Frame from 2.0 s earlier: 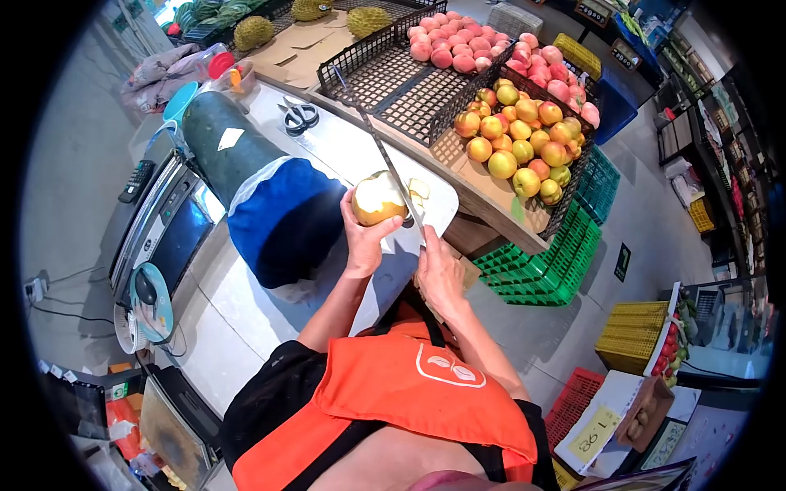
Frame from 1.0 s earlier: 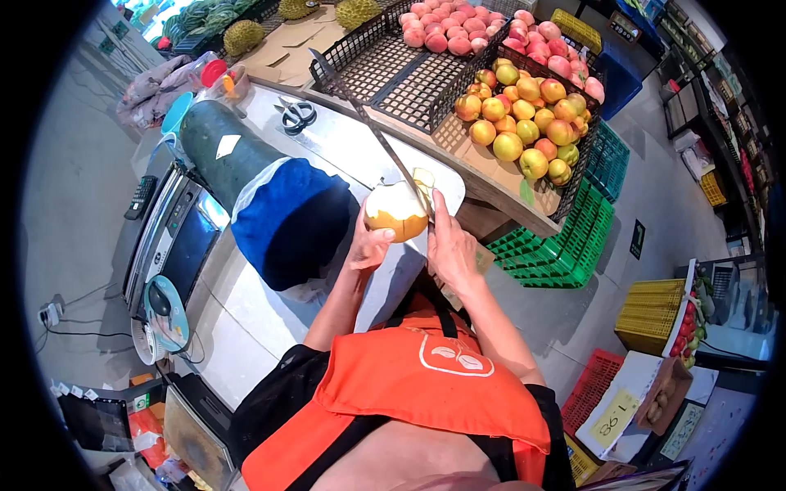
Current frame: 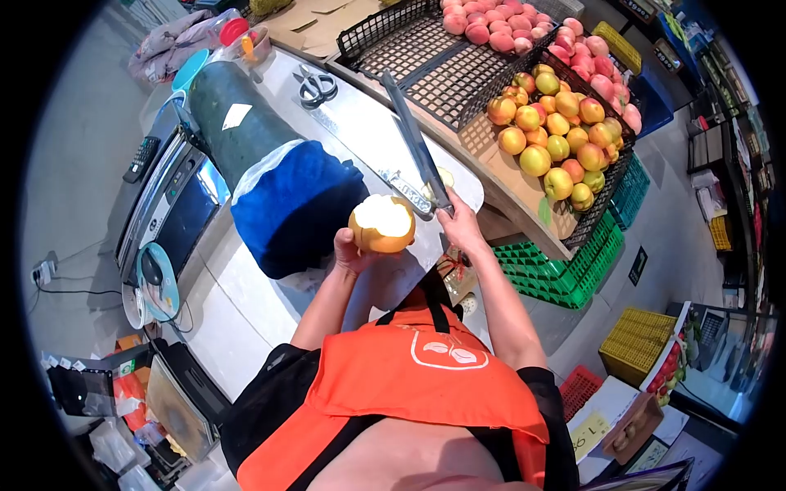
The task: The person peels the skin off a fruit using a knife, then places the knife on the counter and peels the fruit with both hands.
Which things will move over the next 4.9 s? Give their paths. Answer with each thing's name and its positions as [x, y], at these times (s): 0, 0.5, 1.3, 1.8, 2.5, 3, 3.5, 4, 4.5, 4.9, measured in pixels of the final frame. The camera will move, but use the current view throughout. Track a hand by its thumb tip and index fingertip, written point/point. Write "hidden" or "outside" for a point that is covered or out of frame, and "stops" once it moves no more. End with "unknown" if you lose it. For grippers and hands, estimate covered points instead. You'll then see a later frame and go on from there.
partly peeled brown pear: [382, 223] [378, 219] [395, 206] [403, 221] [383, 226] [378, 213] [388, 207] [398, 200] [387, 207] [367, 182]
long steel knife: [418, 147] [425, 135] [361, 146] [377, 148] [421, 135] [422, 136] [428, 121] [363, 148] [340, 189] [449, 198]
left hand: [349, 231]/[386, 201] [347, 227]/[379, 197] [365, 216]/[396, 190] [378, 233]/[406, 205] [341, 227]/[385, 201] [338, 216]/[383, 191] [350, 215]/[390, 184] [373, 222]/[397, 189] [345, 227]/[404, 182] [336, 198]/[399, 175]
right hand: [440, 211]/[446, 185] [439, 203]/[440, 183] [441, 228]/[433, 194] [444, 238]/[441, 200] [442, 203]/[451, 172] [441, 195]/[444, 174] [451, 204]/[456, 181] [438, 248]/[438, 219] [438, 274]/[439, 243] [454, 266]/[465, 240]

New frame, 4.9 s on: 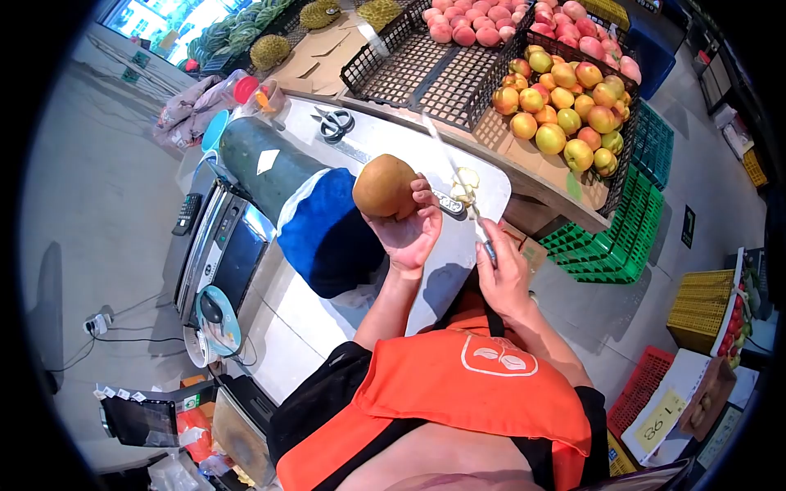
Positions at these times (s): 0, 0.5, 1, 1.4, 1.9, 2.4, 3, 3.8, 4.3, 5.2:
partly peeled brown pear: [386, 188] [422, 201] [422, 202] [429, 212] [419, 212] [413, 210] [417, 222] [426, 219] [433, 224] [427, 243]
long steel knife: [459, 184] [385, 148] [398, 135] [402, 138] [389, 146] [389, 145] [435, 140] [376, 174] [377, 179] [443, 118]
left hand: [361, 207]/[412, 176] [398, 225]/[416, 178] [410, 233]/[410, 187] [406, 238]/[417, 199] [383, 218]/[428, 192] [378, 218]/[407, 193] [379, 223]/[412, 203] [398, 225]/[416, 204] [398, 214]/[434, 201] [390, 226]/[434, 219]
right hand: [481, 247]/[483, 219] [470, 245]/[465, 206] [474, 242]/[472, 200] [475, 239]/[469, 195] [463, 225]/[453, 186] [453, 211]/[444, 182] [469, 190]/[472, 161] [471, 216]/[460, 188] [481, 230]/[466, 197] [474, 195]/[477, 176]

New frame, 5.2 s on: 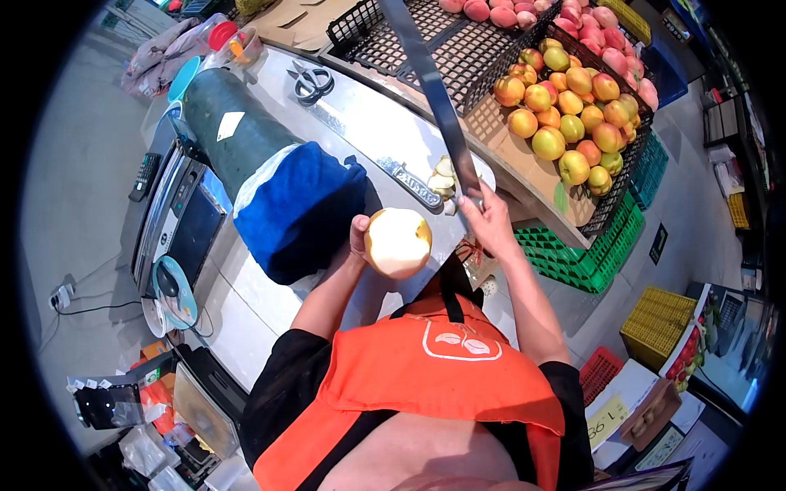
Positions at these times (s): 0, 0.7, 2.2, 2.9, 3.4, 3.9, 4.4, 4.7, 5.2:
partly peeled brown pear: [398, 242] [389, 223] [409, 220] [413, 234] [424, 226] [432, 233] [430, 234] stops
long steel knife: [440, 104] [433, 120] [376, 170] [369, 191] [419, 137] [430, 135] [467, 133] [489, 132] [558, 146]
left hand: [359, 218]/[409, 215] [348, 214]/[386, 199] [371, 208]/[418, 191] [374, 209]/[424, 208] [387, 201]/[437, 203] [404, 210]/[443, 208] [403, 212]/[442, 212] [404, 211]/[441, 212] [397, 217]/[436, 211]
right hand: [458, 200]/[465, 177] [455, 189]/[458, 172] [453, 267]/[453, 240] [459, 278]/[459, 242] [457, 258]/[468, 239] [462, 254]/[472, 239] [473, 250]/[481, 237] [473, 249]/[480, 235] [483, 240]/[489, 233]

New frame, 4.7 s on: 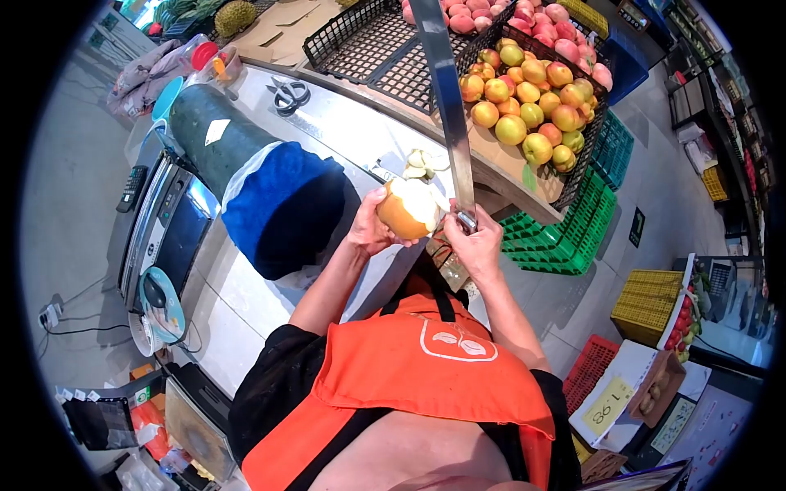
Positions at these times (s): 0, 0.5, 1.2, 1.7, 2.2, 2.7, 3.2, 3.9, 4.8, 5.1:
partly peeled brown pear: [408, 209] [405, 212] [353, 171] [368, 164] [372, 156] [360, 157] [355, 168] [390, 181] [396, 186] [397, 188]
long steel knife: [451, 110] [512, 114] [645, 370] [635, 402] [577, 146] [501, 137] [460, 170] [388, 145] [371, 156] [372, 156]
thin white pear slice: [440, 201] [447, 196] [507, 439] [491, 462] hidden hidden hidden hidden hidden hidden
left hand: [381, 188]/[416, 190] [375, 193]/[411, 188] [325, 167]/[389, 150] [323, 165]/[387, 146] [332, 153]/[386, 144] [327, 159]/[389, 148] [330, 163]/[390, 154] [353, 168]/[391, 158] [368, 169]/[398, 162] [366, 175]/[395, 168]
right hand: [448, 216]/[453, 203] [457, 206]/[461, 200] [549, 415]/[524, 402] [532, 438]/[513, 432] [488, 237]/[495, 218] [470, 247]/[475, 233] [474, 254]/[484, 242] [449, 247]/[452, 226] [447, 246]/[448, 226] [441, 243]/[442, 228]

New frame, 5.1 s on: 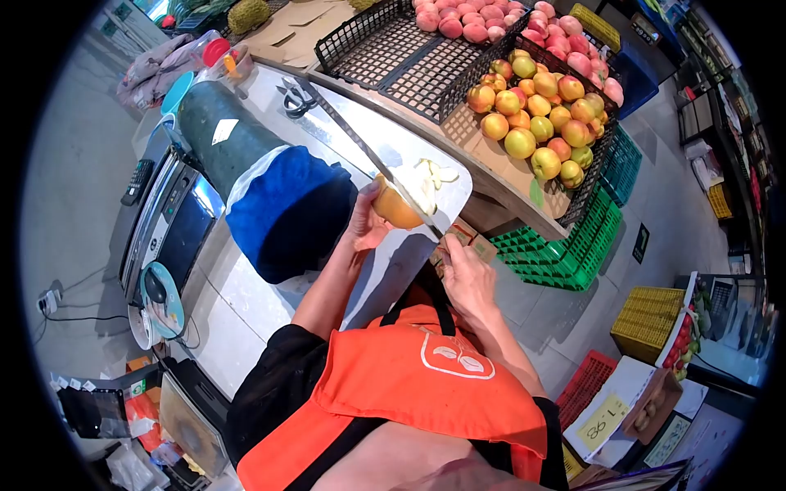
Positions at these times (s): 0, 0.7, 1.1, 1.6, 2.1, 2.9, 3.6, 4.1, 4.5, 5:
partly peeled brown pear: [403, 199] [412, 207] [408, 206] [416, 213] [418, 217] [424, 227] [401, 186] [413, 199] [431, 210] [422, 203]
long steel knife: [379, 166] [387, 162] [368, 167] [431, 129] [467, 129] [488, 125] [530, 192] [554, 168] [475, 125] [471, 122]
small white pear chunk: hidden hidden hidden hidden [443, 219] [447, 225] [474, 235] [479, 228] [450, 205] [439, 205]
left hand: [373, 185]/[402, 178] [396, 206]/[420, 185] [383, 201]/[417, 183] [396, 204]/[423, 189] [393, 204]/[421, 193] [400, 212]/[429, 206] [369, 176]/[404, 173] [388, 195]/[412, 180] [415, 210]/[435, 188] [388, 200]/[425, 177]
right hand: [445, 257]/[447, 242] [446, 257]/[451, 240] [442, 258]/[448, 239] [443, 236]/[453, 222] [451, 232]/[457, 223] [454, 236]/[461, 230] [480, 242]/[486, 242] [486, 235]/[491, 236] [460, 220]/[467, 213] [448, 232]/[455, 219]

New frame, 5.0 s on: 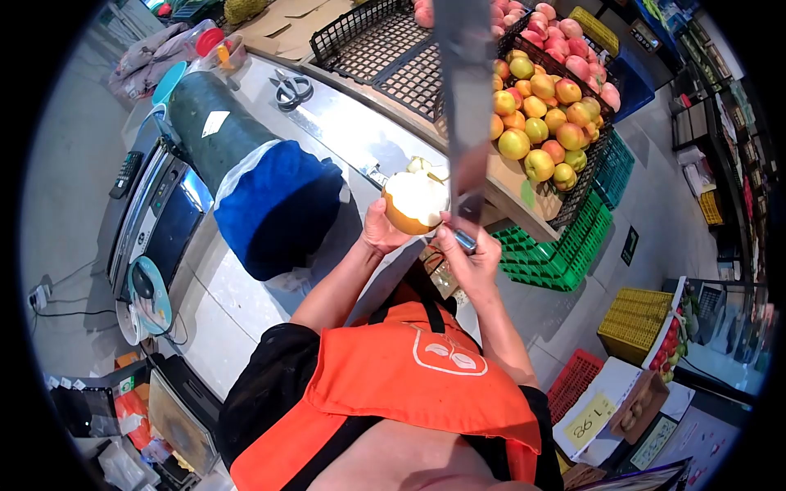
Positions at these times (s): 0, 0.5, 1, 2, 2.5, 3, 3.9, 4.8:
partly peeled brown pear: [414, 203] [355, 245] [373, 428] outside outside outside [287, 488] [365, 385]
long steel knife: [468, 123] [466, 159] [336, 301] outside outside outside [245, 460] [503, 372]
small white pear chunk: [432, 206] [373, 239] hidden hidden outside outside hidden [405, 420]
left hand: [380, 199]/[418, 176] [308, 257]/[346, 216] [359, 460]/[346, 418] outside outside outside outside/[285, 474] [336, 392]/[359, 362]
right hand: [440, 233]/[447, 220] [489, 244]/[494, 231] [431, 331]/[420, 323] outside outside outside outside/[303, 485] [411, 431]/[411, 421]

